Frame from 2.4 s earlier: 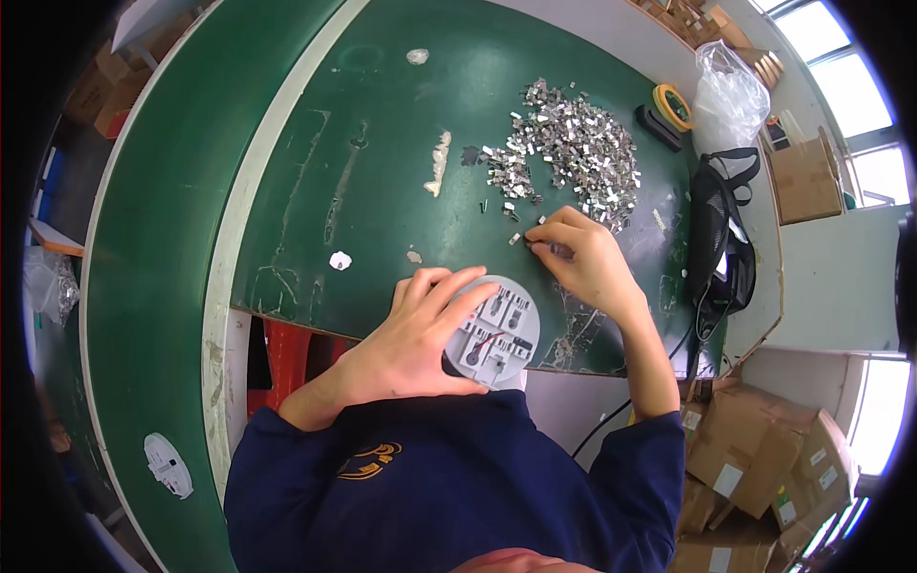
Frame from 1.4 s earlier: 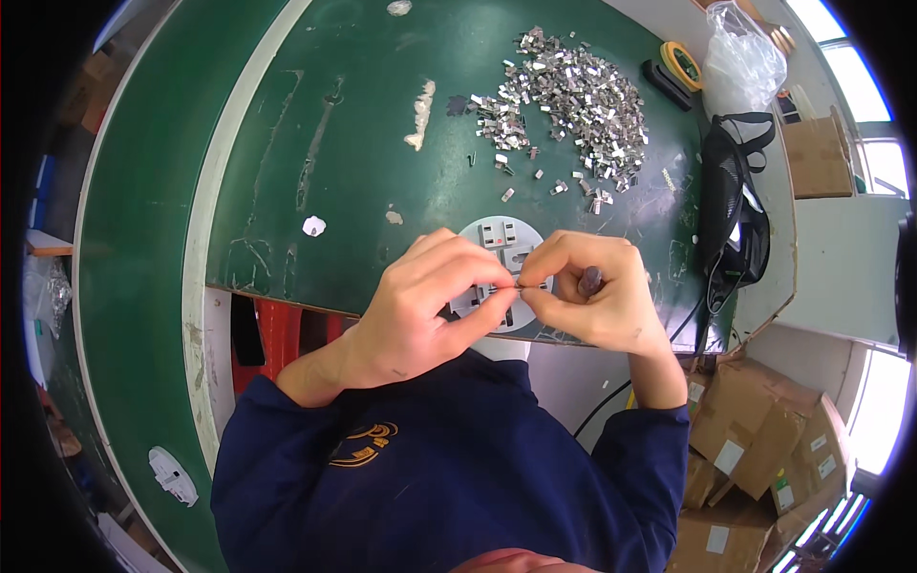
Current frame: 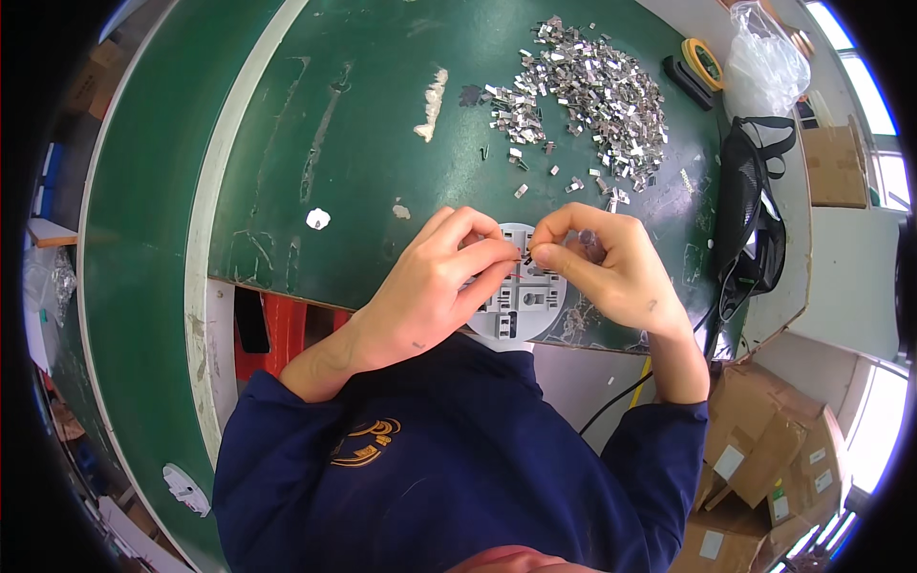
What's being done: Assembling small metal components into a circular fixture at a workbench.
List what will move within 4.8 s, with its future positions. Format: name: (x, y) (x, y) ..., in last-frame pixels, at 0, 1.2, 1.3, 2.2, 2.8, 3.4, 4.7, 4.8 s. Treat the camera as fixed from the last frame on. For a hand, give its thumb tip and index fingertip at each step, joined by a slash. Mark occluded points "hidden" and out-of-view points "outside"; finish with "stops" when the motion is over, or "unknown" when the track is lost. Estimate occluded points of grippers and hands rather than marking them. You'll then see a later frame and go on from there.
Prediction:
small screwdriver with translucent purple handle: (590, 246) (550, 303) (544, 307) (641, 242) (662, 239) (598, 239) (571, 332) (571, 332)
small metal clip: (526, 256) (507, 268) (507, 266) hidden hidden hidden hidden hidden
small metal clip: hidden hidden hidden hidden hidden (518, 217) (526, 271) (526, 271)
left hand: (503, 269)/(511, 257) (492, 278)/(492, 266) (492, 278)/(492, 266) (517, 347)/(509, 224) (514, 343)/(503, 222) (501, 241)/(499, 212) (507, 272)/(504, 265) (507, 273)/(503, 265)
right hand: (541, 250)/(542, 247) (524, 277)/(525, 268) (524, 279)/(523, 271) (610, 185)/(604, 273) (582, 190)/(576, 246) (528, 230)/(526, 214) (536, 279)/(541, 273) (536, 279)/(541, 273)

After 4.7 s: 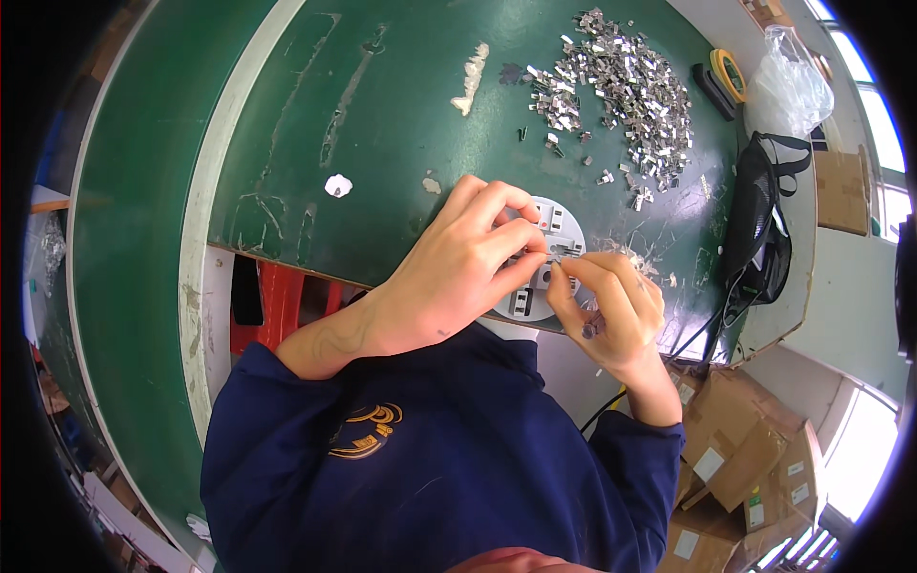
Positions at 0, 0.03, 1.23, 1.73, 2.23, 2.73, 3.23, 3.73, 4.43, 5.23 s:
round gray plastic fixture: (532, 259) (532, 259) (532, 259) (532, 259) (532, 259) (532, 259) (524, 259) (317, 72) (130, 306) (130, 306)
small screwdriver with translucent purple handle: (593, 325) (593, 325) (580, 288) (563, 267) (564, 271) (673, 302) (672, 300) (712, 235) hidden hidden
small metal clip: (553, 259) (553, 259) (535, 254) (529, 246) (531, 245) hidden hidden hidden hidden hidden
left hand: (533, 259)/(532, 251) (533, 260)/(531, 252) (512, 258)/(509, 246) (512, 255)/(514, 241) (514, 259)/(517, 240) (529, 320)/(543, 195) (525, 321)/(542, 200) (364, 143)/(291, 48) outside outside
right hand: (561, 268)/(570, 264) (561, 268)/(570, 264) (557, 261)/(557, 253) (560, 258)/(552, 248) (544, 258)/(548, 249) (644, 246)/(624, 302) (652, 236)/(619, 291) (698, 191)/(681, 220) (617, 251)/(623, 267) (603, 308)/(598, 313)

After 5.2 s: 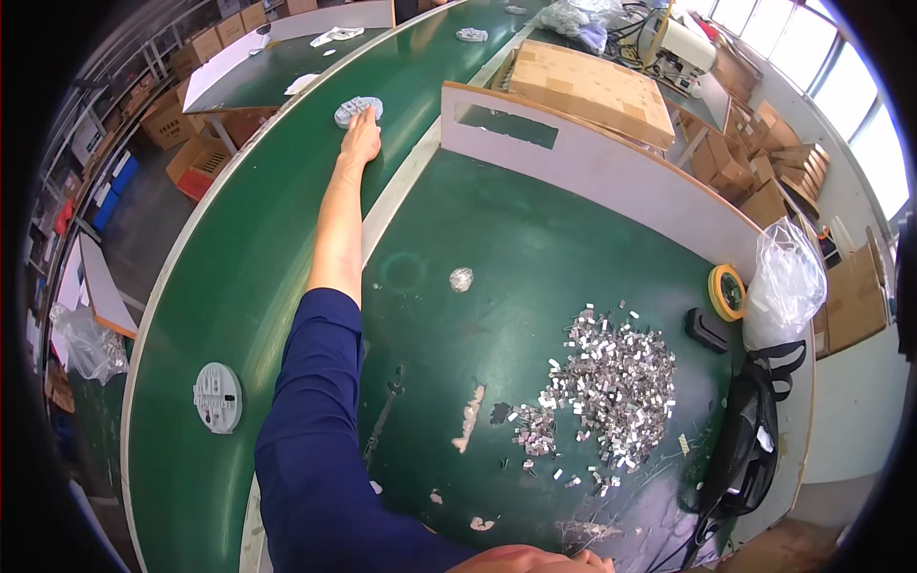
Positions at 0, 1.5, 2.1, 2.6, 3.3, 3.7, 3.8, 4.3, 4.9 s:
round gray plastic fixture: (358, 112) (498, 542) (504, 538) (506, 525) stops
small screwdriver with translucent purple handle: hidden (608, 477) (589, 534) (581, 534) (567, 536) (564, 537) (562, 539) (529, 553) (533, 538)
small metal clip: hidden (568, 473) (539, 523) (528, 527) (520, 529) (520, 529) (518, 529) (504, 525) (498, 524)
left hand: (376, 128)/(370, 109) (453, 557)/(469, 554) (492, 554)/(518, 520) (499, 541)/(505, 535) (504, 533)/(509, 529) (504, 533)/(510, 528) (502, 531)/(509, 527) (490, 527)/(494, 523) (489, 535)/(493, 513)
right hand: (580, 547)/(577, 549) (576, 479)/(577, 472) (546, 531)/(542, 522) (540, 534)/(538, 528) (534, 532)/(531, 526) (535, 532)/(530, 527) (533, 531)/(530, 527) (526, 536)/(516, 526) (516, 526)/(519, 528)

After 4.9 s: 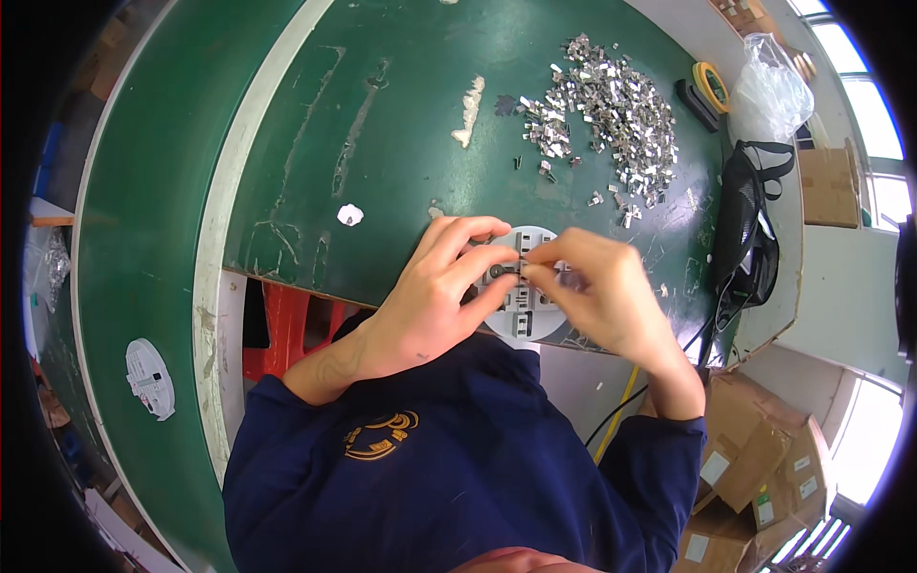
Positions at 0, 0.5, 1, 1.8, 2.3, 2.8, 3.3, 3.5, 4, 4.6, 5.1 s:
small screwdriver with translucent purple handle: (572, 279) (654, 242) (642, 250) (545, 166) (625, 200) (633, 262) (607, 302) (603, 308) (592, 313) (561, 299) (549, 291)
small metal clip: hidden hidden hidden (508, 156) (540, 213) (552, 243) (545, 271) (545, 272) (540, 273) (519, 264) (519, 264)
left hand: (507, 293)/(512, 250) (520, 347)/(520, 231) (519, 345)/(518, 229) (520, 324)/(516, 208) (529, 232)/(542, 187) (529, 256)/(546, 231) (521, 278)/(529, 264) (521, 277)/(528, 266) (520, 275)/(527, 267) (503, 275)/(510, 262) (502, 272)/(507, 260)
right hand: (548, 264)/(552, 266) (638, 194)/(615, 272) (619, 194)/(594, 266) (531, 168)/(518, 152) (545, 219)/(549, 211) (562, 244)/(564, 225) (558, 285)/(564, 271) (554, 281)/(563, 273) (549, 281)/(555, 274) (545, 279)/(539, 271) (550, 286)/(541, 272)

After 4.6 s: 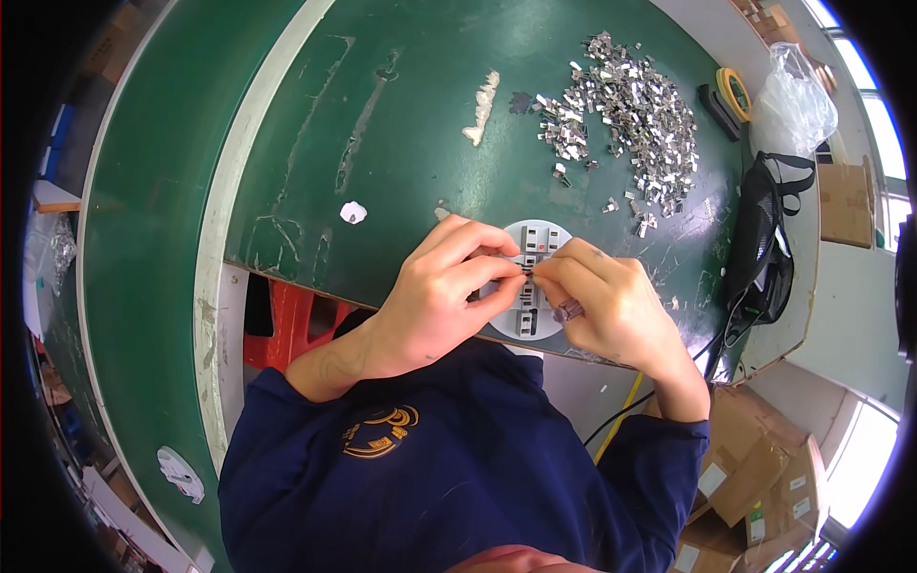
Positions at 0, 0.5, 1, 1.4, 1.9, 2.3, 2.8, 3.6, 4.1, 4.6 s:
round gray plastic fixture: (530, 279) (530, 279) (530, 279) (530, 279) (526, 285) (213, 128) (133, 199) stops
round gray plastic fixture: hidden hidden hidden hidden hidden outside outside outside outside (579, 242)
small screwdriver with translucent purple handle: (569, 309) (557, 301) (675, 293) (647, 316) (704, 298) (595, 275) (628, 304) (632, 276) (634, 259) (647, 215)
left hand: (510, 281)/(517, 269) (509, 279)/(514, 266) (519, 326)/(530, 219) (523, 342)/(533, 212) (517, 331)/(529, 205) (265, 147)/(170, 118) (322, 10)/outside outside outside (482, 272)/(513, 267)
right hand: (554, 288)/(547, 279) (558, 296)/(550, 280) (582, 258)/(597, 297) (621, 263)/(589, 315) (679, 219)/(645, 291) (552, 224)/(582, 272) (612, 258)/(624, 300) (568, 263)/(588, 285) (619, 237)/(625, 231) (628, 207)/(630, 197)

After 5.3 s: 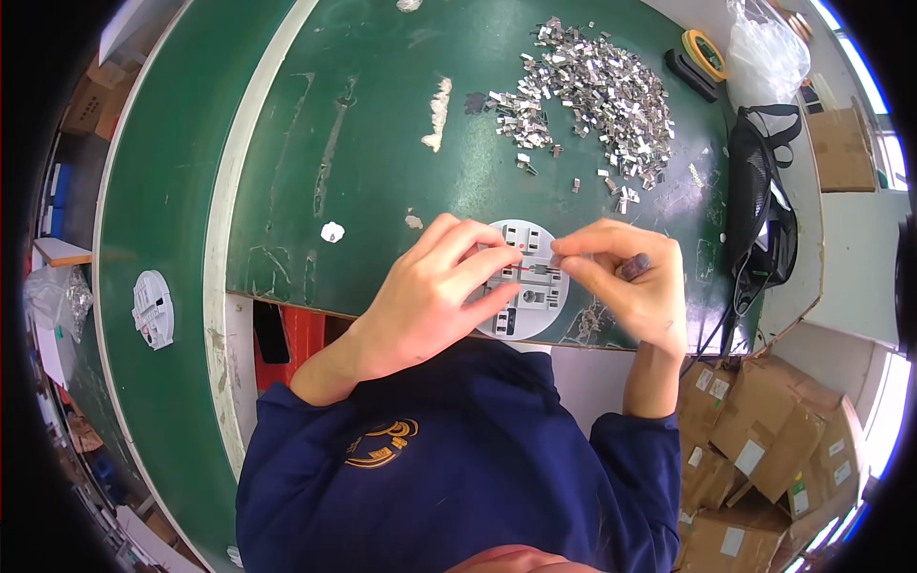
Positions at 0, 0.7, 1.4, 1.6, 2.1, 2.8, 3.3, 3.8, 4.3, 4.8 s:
small screwdriver with translucent purple handle: (633, 266) (604, 275) (596, 273) (589, 286) (534, 315) (531, 304) (572, 281) (629, 248) (624, 195) (617, 239)
small metal clip: (555, 259) (538, 269) (534, 271) (530, 267) (515, 270) (514, 264) hidden hidden hidden hidden
left hand: (499, 281)/(510, 266) (515, 280)/(520, 261) (515, 278)/(523, 263) (511, 279)/(518, 265) (499, 277)/(504, 263) (498, 273)/(504, 259) (516, 343)/(510, 226) (515, 338)/(507, 224) (511, 325)/(499, 205) (527, 256)/(524, 209)
right hand: (564, 263)/(561, 248) (554, 271)/(551, 261) (553, 269)/(551, 262) (550, 275)/(547, 268) (541, 293)/(532, 277) (534, 280)/(529, 275) (615, 190)/(609, 267) (601, 194)/(587, 264) (594, 191)/(586, 171) (557, 227)/(556, 210)

